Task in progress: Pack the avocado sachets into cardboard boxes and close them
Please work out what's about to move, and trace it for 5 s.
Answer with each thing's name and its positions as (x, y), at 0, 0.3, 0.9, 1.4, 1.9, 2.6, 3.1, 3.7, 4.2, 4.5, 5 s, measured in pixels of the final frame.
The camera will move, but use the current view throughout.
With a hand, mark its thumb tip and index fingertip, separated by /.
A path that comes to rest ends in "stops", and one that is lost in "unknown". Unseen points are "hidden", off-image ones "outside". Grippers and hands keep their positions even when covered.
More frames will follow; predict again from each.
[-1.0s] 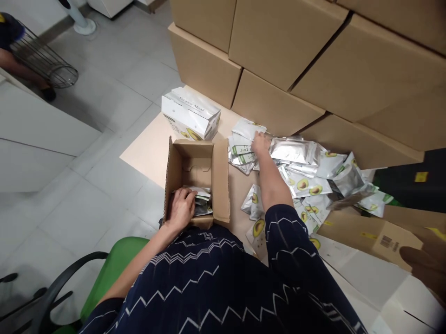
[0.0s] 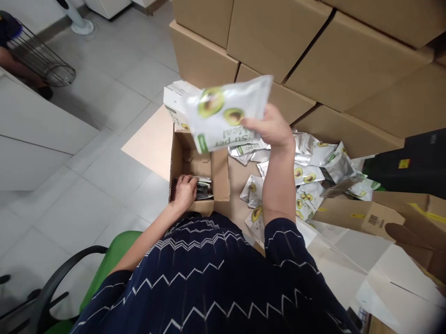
avocado sachet: (226, 113) (194, 164) (199, 175) (201, 172) (201, 172) (201, 172) (201, 172) (201, 172) hidden hidden hidden
avocado sachet: (243, 131) (243, 131) (243, 131) (243, 131) (243, 131) (248, 140) (260, 80) (184, 152) (193, 166) (199, 171) (202, 173)
left hand: (194, 184)/(199, 181) (194, 184)/(201, 180) (195, 181)/(196, 177) (195, 181)/(197, 180) (194, 181)/(196, 180) (195, 181)/(196, 180) (196, 181)/(196, 181) (197, 181)/(197, 180) (197, 181)/(199, 178) (196, 181)/(195, 168) (196, 183)/(194, 165)
right hand: (238, 113)/(234, 108) (195, 166)/(191, 162) (195, 177)/(193, 175) (214, 119)/(214, 123) (226, 136)/(238, 126) (239, 145)/(240, 143) (275, 88)/(265, 90) (193, 147)/(187, 149) (203, 165)/(195, 166) (199, 169)/(197, 171) (200, 172)/(201, 173)

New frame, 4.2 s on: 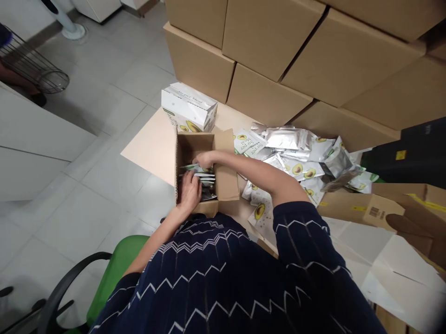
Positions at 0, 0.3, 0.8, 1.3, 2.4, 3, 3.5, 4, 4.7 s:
avocado sachet: (195, 168) (201, 172) (204, 174) (206, 172) (206, 172) (206, 172) hidden hidden hidden
avocado sachet: (252, 146) (252, 146) (252, 146) hidden hidden (193, 158) (194, 167) (199, 169) (199, 166)
left hand: (200, 182)/(201, 180) (198, 182)/(197, 169) stops
right hand: (204, 166)/(197, 168) (200, 170)/(199, 172) (201, 173)/(202, 175) (228, 114)/(229, 117) unknown

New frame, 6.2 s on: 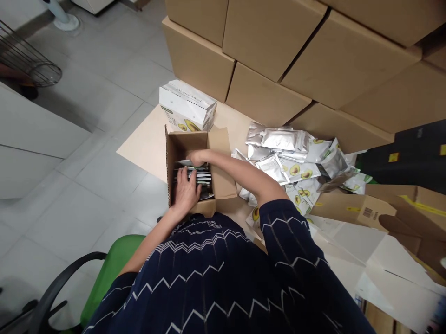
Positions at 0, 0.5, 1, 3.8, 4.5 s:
avocado sachet: (240, 157) (240, 157) hidden (192, 159) (192, 159)
avocado sachet: (272, 169) (272, 169) (272, 169) hidden (268, 116)
right hand: (198, 166)/(192, 164) (194, 157)/(186, 151) unknown

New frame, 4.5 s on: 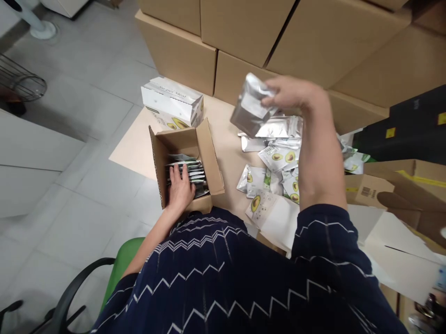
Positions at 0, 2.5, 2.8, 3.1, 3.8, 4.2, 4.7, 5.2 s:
avocado sachet: (254, 105) (179, 154) (179, 154) (179, 154) hidden hidden hidden hidden
avocado sachet: (258, 180) (253, 177) (247, 136) (231, 138) (178, 142) (176, 147) (176, 148) (176, 151)
right hand: (264, 108)/(257, 103) (246, 170)/(247, 168) (256, 137)/(254, 138) unknown

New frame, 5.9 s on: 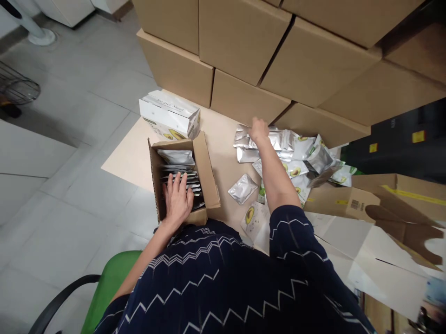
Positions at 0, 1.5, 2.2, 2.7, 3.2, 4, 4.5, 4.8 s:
avocado sachet: (272, 140) (169, 135) (173, 160) (176, 160) (176, 160) hidden hidden hidden
avocado sachet: (242, 137) (242, 137) (242, 137) (242, 137) (242, 139) (196, 110) (162, 143) (162, 149)
left hand: (189, 189)/(187, 174) (188, 188)/(184, 174) (188, 188)/(183, 174) (189, 187)/(184, 173) (190, 187)/(186, 174) (191, 188)/(187, 175) (186, 190)/(182, 176) (179, 189)/(176, 173)
right hand: (251, 126)/(251, 123) (183, 132)/(178, 130) (179, 158)/(174, 159) (173, 146)/(168, 146) (233, 144)/(238, 138) (221, 103)/(210, 105) (167, 138)/(168, 140) (168, 145)/(167, 146)

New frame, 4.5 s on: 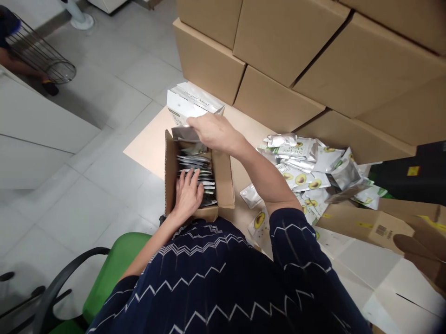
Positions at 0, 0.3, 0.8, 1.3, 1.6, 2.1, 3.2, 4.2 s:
small brown cardboard box: (197, 174) (197, 174) (197, 174) (197, 174) (197, 174) (181, 183) (181, 184) (179, 177)
avocado sachet: (190, 135) (187, 141) (194, 153) (194, 153) (194, 153) hidden hidden hidden
left hand: (201, 184)/(198, 170) (195, 183)/(194, 167) (182, 183)/(179, 168) (196, 200)/(203, 191) (185, 209)/(193, 202) (143, 188)/(125, 183) (160, 194)/(160, 189) (150, 197)/(155, 172)
right hand: (193, 130)/(192, 132) (191, 137)/(190, 138) (196, 150)/(192, 152) unknown

